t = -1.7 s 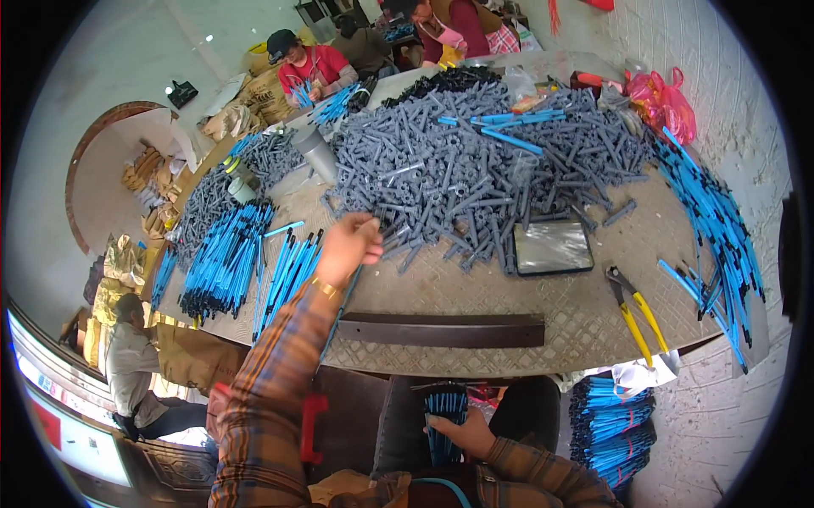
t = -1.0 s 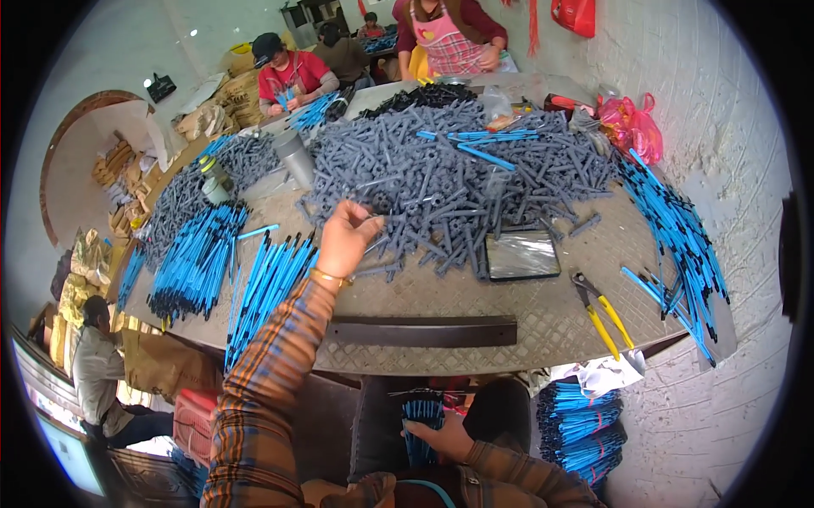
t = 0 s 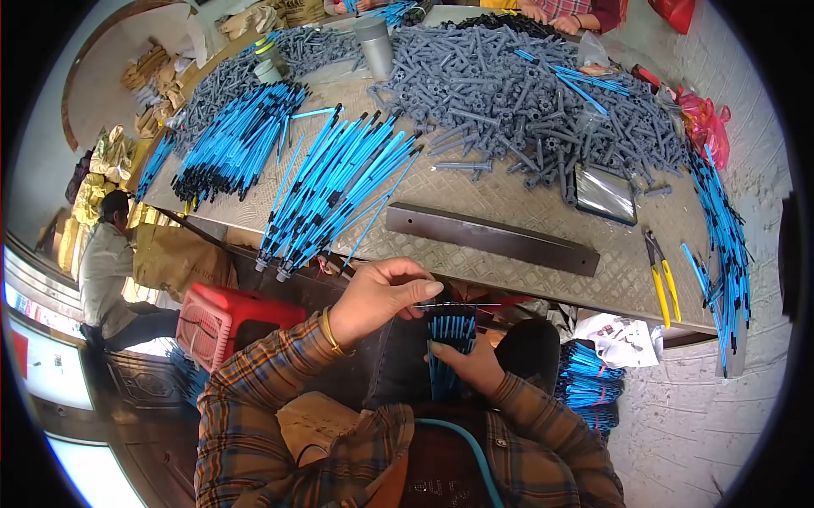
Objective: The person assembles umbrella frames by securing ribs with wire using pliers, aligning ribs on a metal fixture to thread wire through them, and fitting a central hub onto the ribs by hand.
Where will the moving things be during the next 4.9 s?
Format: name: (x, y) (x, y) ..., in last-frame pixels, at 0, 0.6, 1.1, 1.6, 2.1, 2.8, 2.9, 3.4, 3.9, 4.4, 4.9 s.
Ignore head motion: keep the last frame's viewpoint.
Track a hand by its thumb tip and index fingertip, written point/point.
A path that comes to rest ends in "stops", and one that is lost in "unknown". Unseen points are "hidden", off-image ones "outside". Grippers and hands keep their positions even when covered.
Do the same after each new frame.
grey plastic umbrella hub: (425, 296) (429, 297) (434, 302) (429, 296) (431, 294) (435, 304) (435, 301) (436, 302) (438, 303) (441, 318) (442, 318)
left hand: (434, 294)/(434, 280) (430, 315)/(442, 288) (429, 321)/(447, 292) (423, 313)/(441, 287) (427, 310)/(445, 284) (433, 326)/(445, 299) (434, 326)/(442, 297) (435, 323)/(444, 291) (437, 325)/(447, 294) (434, 336)/(451, 309) (429, 335)/(447, 306)
right hand: (433, 346)/(432, 342) (438, 345)/(435, 340) (437, 351)/(435, 338) (431, 353)/(439, 327) (435, 352)/(433, 342) (441, 349)/(435, 348) (441, 347)/(436, 346) (440, 349)/(430, 345) (443, 346)/(431, 346) stops

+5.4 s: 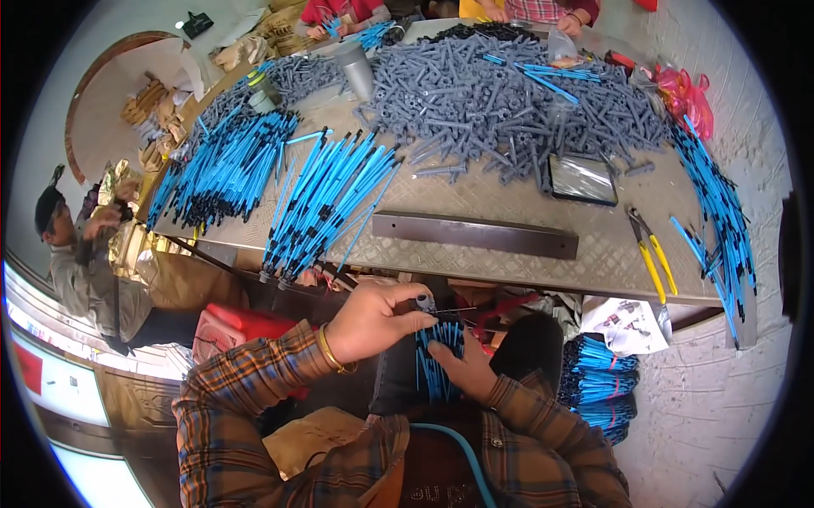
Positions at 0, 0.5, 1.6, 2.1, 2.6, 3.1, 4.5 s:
bundle of blue umbrella ribs threaded with wire: (438, 356) (442, 357) (475, 356) (475, 338) (466, 363) (450, 365) (442, 367)
grey plastic umbrella hub: (425, 304) (424, 312) (465, 305) (463, 298) (448, 305) (421, 320) (410, 321)
left hand: (423, 327)/(428, 301) (428, 332)/(435, 305) (464, 321)/(482, 306) (474, 311)/(479, 293) (454, 319)/(461, 290) (432, 326)/(437, 319) (424, 324)/(425, 320)
right hand: (432, 345)/(431, 336) (444, 344)/(432, 344) (476, 338)/(467, 340) (476, 337)/(477, 326) (467, 345)/(457, 345) (442, 358)/(447, 348) (449, 367)/(430, 336)

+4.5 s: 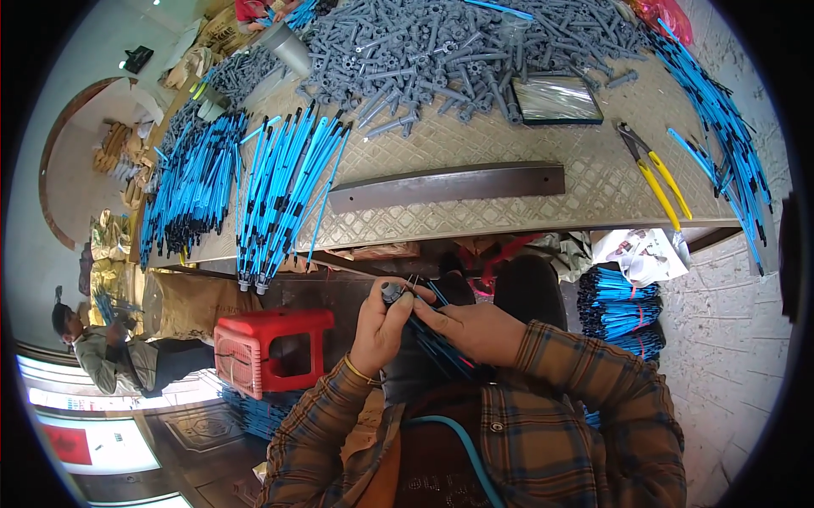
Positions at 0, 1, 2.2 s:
grey plastic umbrella hub: (393, 293) (386, 297) (376, 303)
left hand: (407, 295)/(410, 289) (403, 298)/(406, 295) (382, 304)/(399, 295)
right hand: (449, 333)/(419, 305) (444, 336)/(411, 309) (433, 329)/(427, 316)

